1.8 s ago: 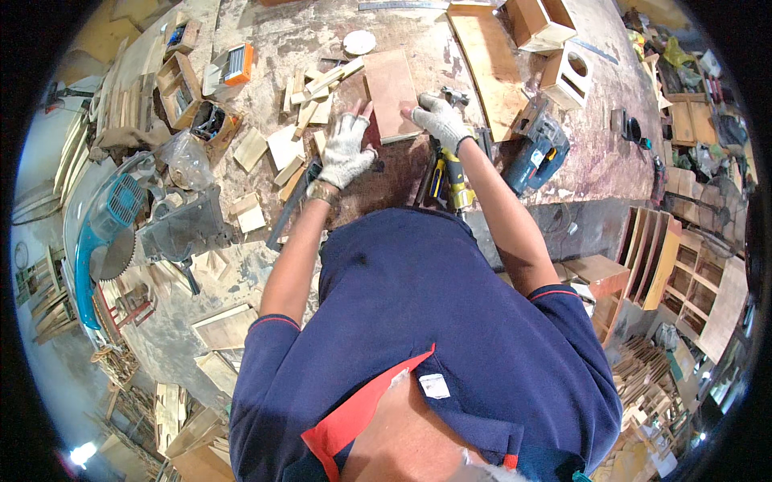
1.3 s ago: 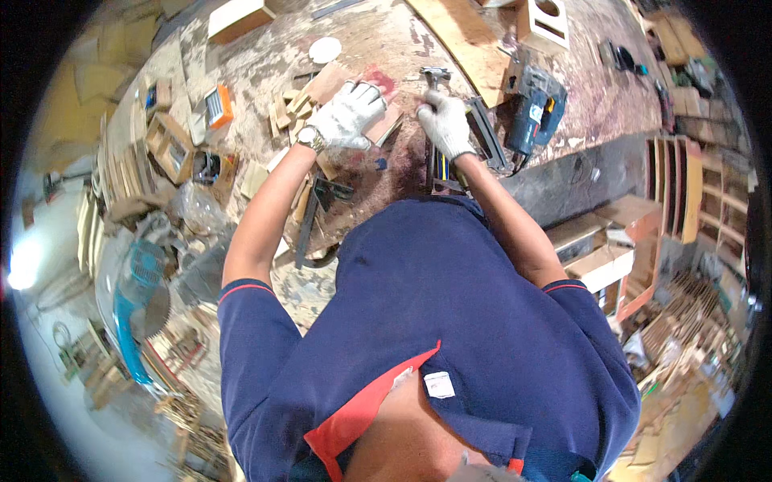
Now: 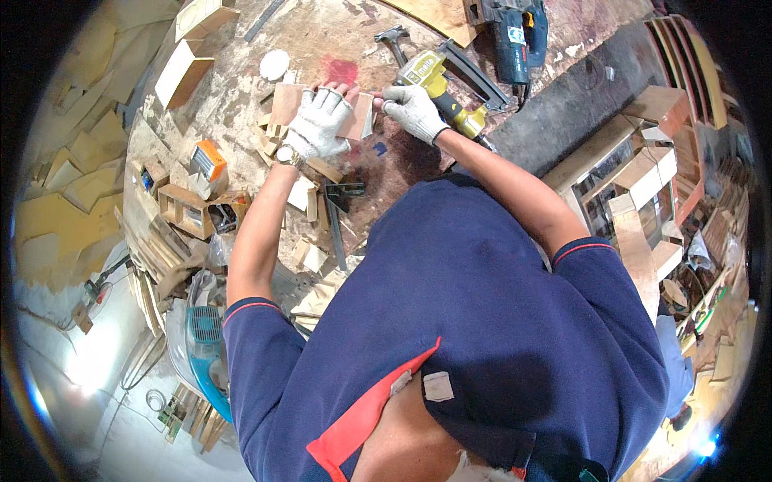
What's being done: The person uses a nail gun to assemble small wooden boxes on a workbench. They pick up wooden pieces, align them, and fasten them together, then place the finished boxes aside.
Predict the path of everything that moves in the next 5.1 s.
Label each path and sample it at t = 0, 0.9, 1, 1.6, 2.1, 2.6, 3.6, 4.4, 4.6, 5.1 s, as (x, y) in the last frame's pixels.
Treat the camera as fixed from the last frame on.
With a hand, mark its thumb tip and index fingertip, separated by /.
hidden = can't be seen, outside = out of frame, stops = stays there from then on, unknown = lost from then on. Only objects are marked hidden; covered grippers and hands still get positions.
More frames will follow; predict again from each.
small wooden box with a circle marked on one face: (321, 111) (326, 105) (328, 104) (328, 104) (327, 101) (327, 99) (331, 140) (353, 86) (351, 82) (351, 79)
yellow nail gun: (444, 89) (446, 85) (445, 85) (442, 80) (398, 94) (394, 95) (503, 95) (422, 96) (416, 91) (406, 100)
left hand: (344, 139)/(356, 85) (352, 138)/(360, 83) (351, 138)/(360, 83) (351, 136)/(361, 83) (363, 130)/(364, 82) (364, 128)/(363, 87) (330, 139)/(282, 159) (355, 89)/(314, 91) stops
right hand: (377, 104)/(375, 102) (440, 108)/(453, 85) (440, 106)/(452, 84) (444, 96)/(457, 67) (411, 96)/(397, 63) (408, 94)/(392, 64) (505, 100)/(505, 73) (433, 99)/(426, 67) (430, 93)/(417, 62) (416, 101)/(402, 69)

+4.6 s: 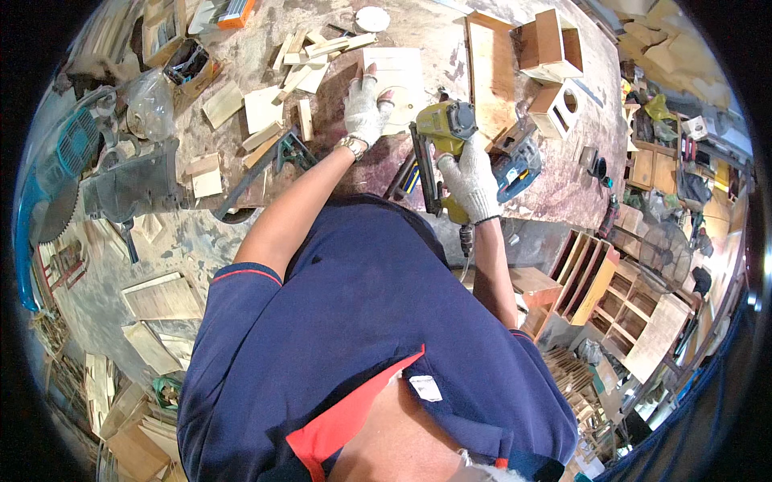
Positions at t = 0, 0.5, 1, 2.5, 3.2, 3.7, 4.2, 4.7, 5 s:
yellow nail gun: (443, 147) (433, 145) (473, 155) (443, 166) stops
small pale wooden panel: (264, 110) (264, 110) (264, 110) (252, 102) (389, 144) (389, 171) (370, 154) (386, 130) (387, 130)
left hand: (391, 96)/(370, 66) (393, 93)/(369, 63) (399, 77)/(388, 44) (250, 95)/(241, 97) (366, 150)/(371, 141) (365, 175)/(376, 170) (347, 164)/(356, 151) (363, 136)/(359, 129) (376, 130)/(371, 115)
right hand: (444, 156)/(457, 132) (432, 151)/(446, 126) (458, 163)/(481, 147) (406, 136)/(416, 93) (387, 148)/(405, 133) (408, 148)/(400, 150) (431, 146)/(427, 154) (410, 118)/(408, 117) (407, 119)/(404, 123)

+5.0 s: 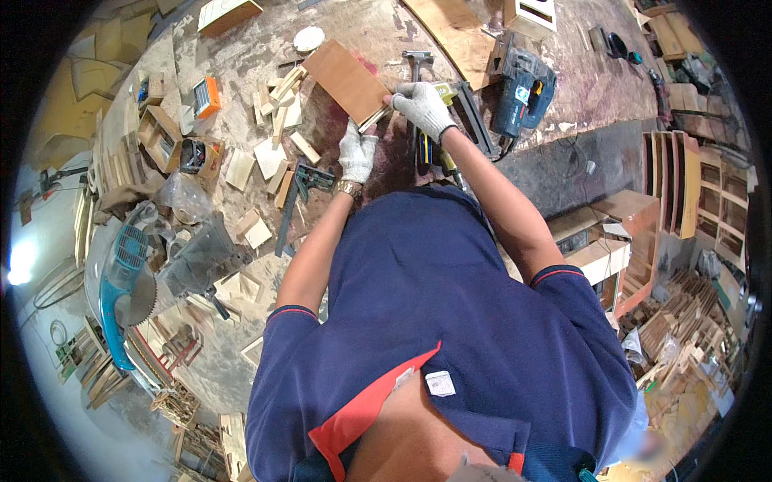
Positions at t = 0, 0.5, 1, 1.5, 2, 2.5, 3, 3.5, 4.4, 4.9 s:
left hand: (372, 124)/(362, 113) (373, 118)/(366, 110) (379, 118)/(371, 110) (381, 111)/(377, 109) (382, 106)/(363, 105) (388, 104)/(376, 98) (386, 106)/(368, 100) (380, 112)/(371, 77) (358, 132)/(346, 89) (380, 119)/(369, 111)
right hand: (386, 99)/(391, 104) (388, 95)/(391, 97) (349, 107)/(364, 62) (346, 111)/(357, 51) (378, 84)/(391, 87) (379, 87)/(381, 91) (391, 87)/(390, 82) (397, 104)/(395, 97) (408, 117)/(413, 113) (382, 99)/(388, 109)

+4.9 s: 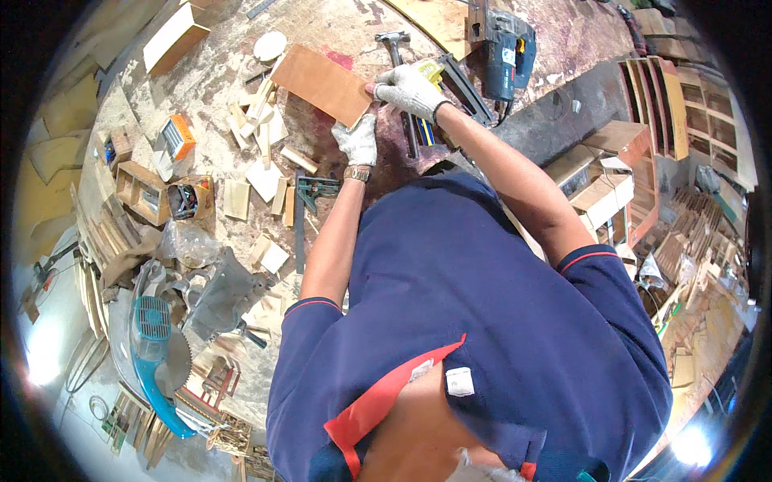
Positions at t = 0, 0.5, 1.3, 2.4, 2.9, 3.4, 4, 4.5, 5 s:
small wooden box with a circle marked on one face: (322, 86) (328, 82) (328, 81) (332, 80) (331, 77) (332, 77) (336, 76) (330, 89) (316, 73)
yellow nail gun: (443, 90) (443, 90) (443, 90) (436, 79) (399, 91) (398, 93) (428, 63) (438, 102) (438, 102)
left hand: (367, 109)/(354, 104) (373, 103)/(360, 92) (371, 100)/(358, 92) (334, 69)/(306, 86) (342, 67)/(309, 89) (343, 67)/(313, 86) (337, 68)/(314, 83) (304, 115)/(321, 90) (331, 124)/(295, 105)
right hand: (367, 90)/(374, 97) (372, 86)/(379, 92) (371, 86)/(376, 89) (432, 98)/(453, 69) (408, 100)/(402, 68) (410, 97)/(401, 65) (434, 82)/(443, 48) (388, 66)/(363, 85) (342, 85)/(334, 65)

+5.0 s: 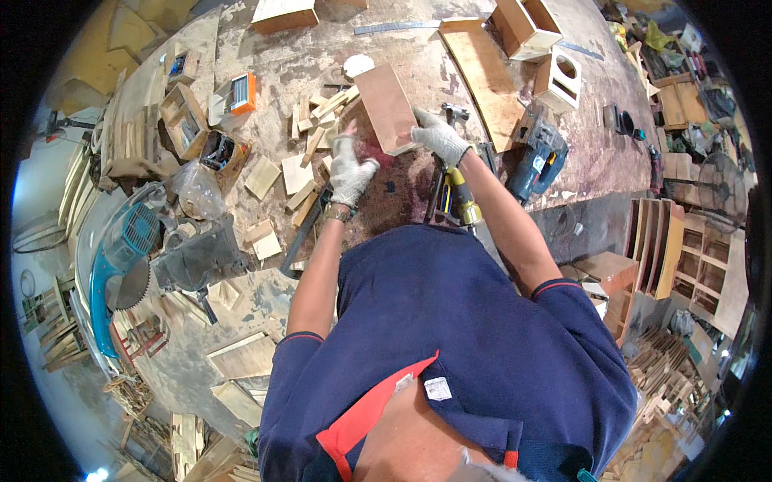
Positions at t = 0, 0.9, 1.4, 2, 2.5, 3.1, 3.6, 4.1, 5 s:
yellow nail gun: (466, 183) (466, 183) (466, 183) (466, 183) (466, 183) (465, 177) (468, 171) (466, 172) (487, 160)
left hand: (374, 158)/(354, 127) (393, 147)/(386, 112) (413, 150)/(375, 116) (406, 142)/(416, 124) (401, 142)/(413, 131) (412, 142)/(422, 125) (421, 140)/(427, 127) (429, 142)/(431, 130) (431, 110)/(432, 95)
right hand: (402, 130)/(401, 111) (408, 128)/(402, 123) (413, 109)/(407, 115) (407, 114)/(406, 126) (404, 120)/(399, 130) (450, 194)/(467, 179) (460, 188)/(473, 176) (458, 189)/(471, 176) (476, 173)/(496, 156)

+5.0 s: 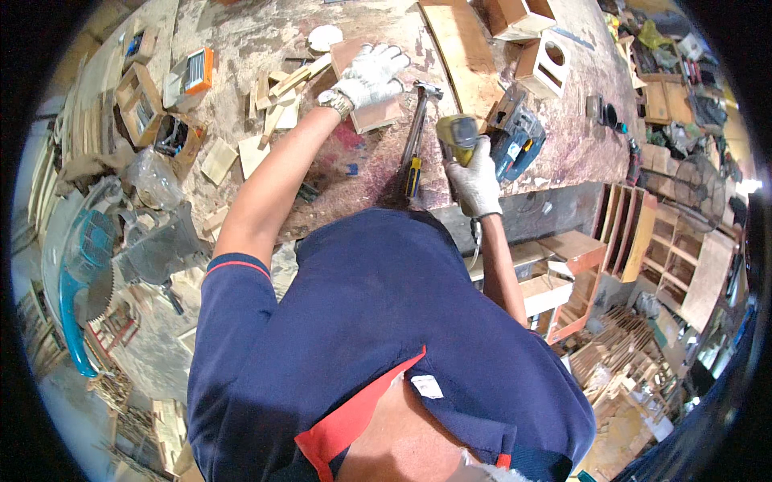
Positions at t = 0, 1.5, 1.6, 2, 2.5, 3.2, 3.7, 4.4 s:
small wooden box with a circle marked on one face: (365, 84) (368, 90) (369, 88) (390, 72) (360, 68) (366, 70) stops
yellow nail gun: (460, 145) (445, 139) (453, 145) (481, 182) (478, 175) (423, 103) (415, 101) (410, 112)
left hand: (402, 88)/(404, 71) (381, 67)/(374, 55) (373, 64)/(361, 50) (417, 118)/(425, 85) (400, 105)/(406, 84) (378, 67)/(374, 44) stops
right hand: (447, 157)/(469, 140) (434, 147)/(449, 121) (439, 150)/(456, 124) (473, 187)/(483, 169) (469, 184)/(483, 163) (416, 111)/(423, 92) (406, 108)/(415, 84) (403, 119)/(423, 99)

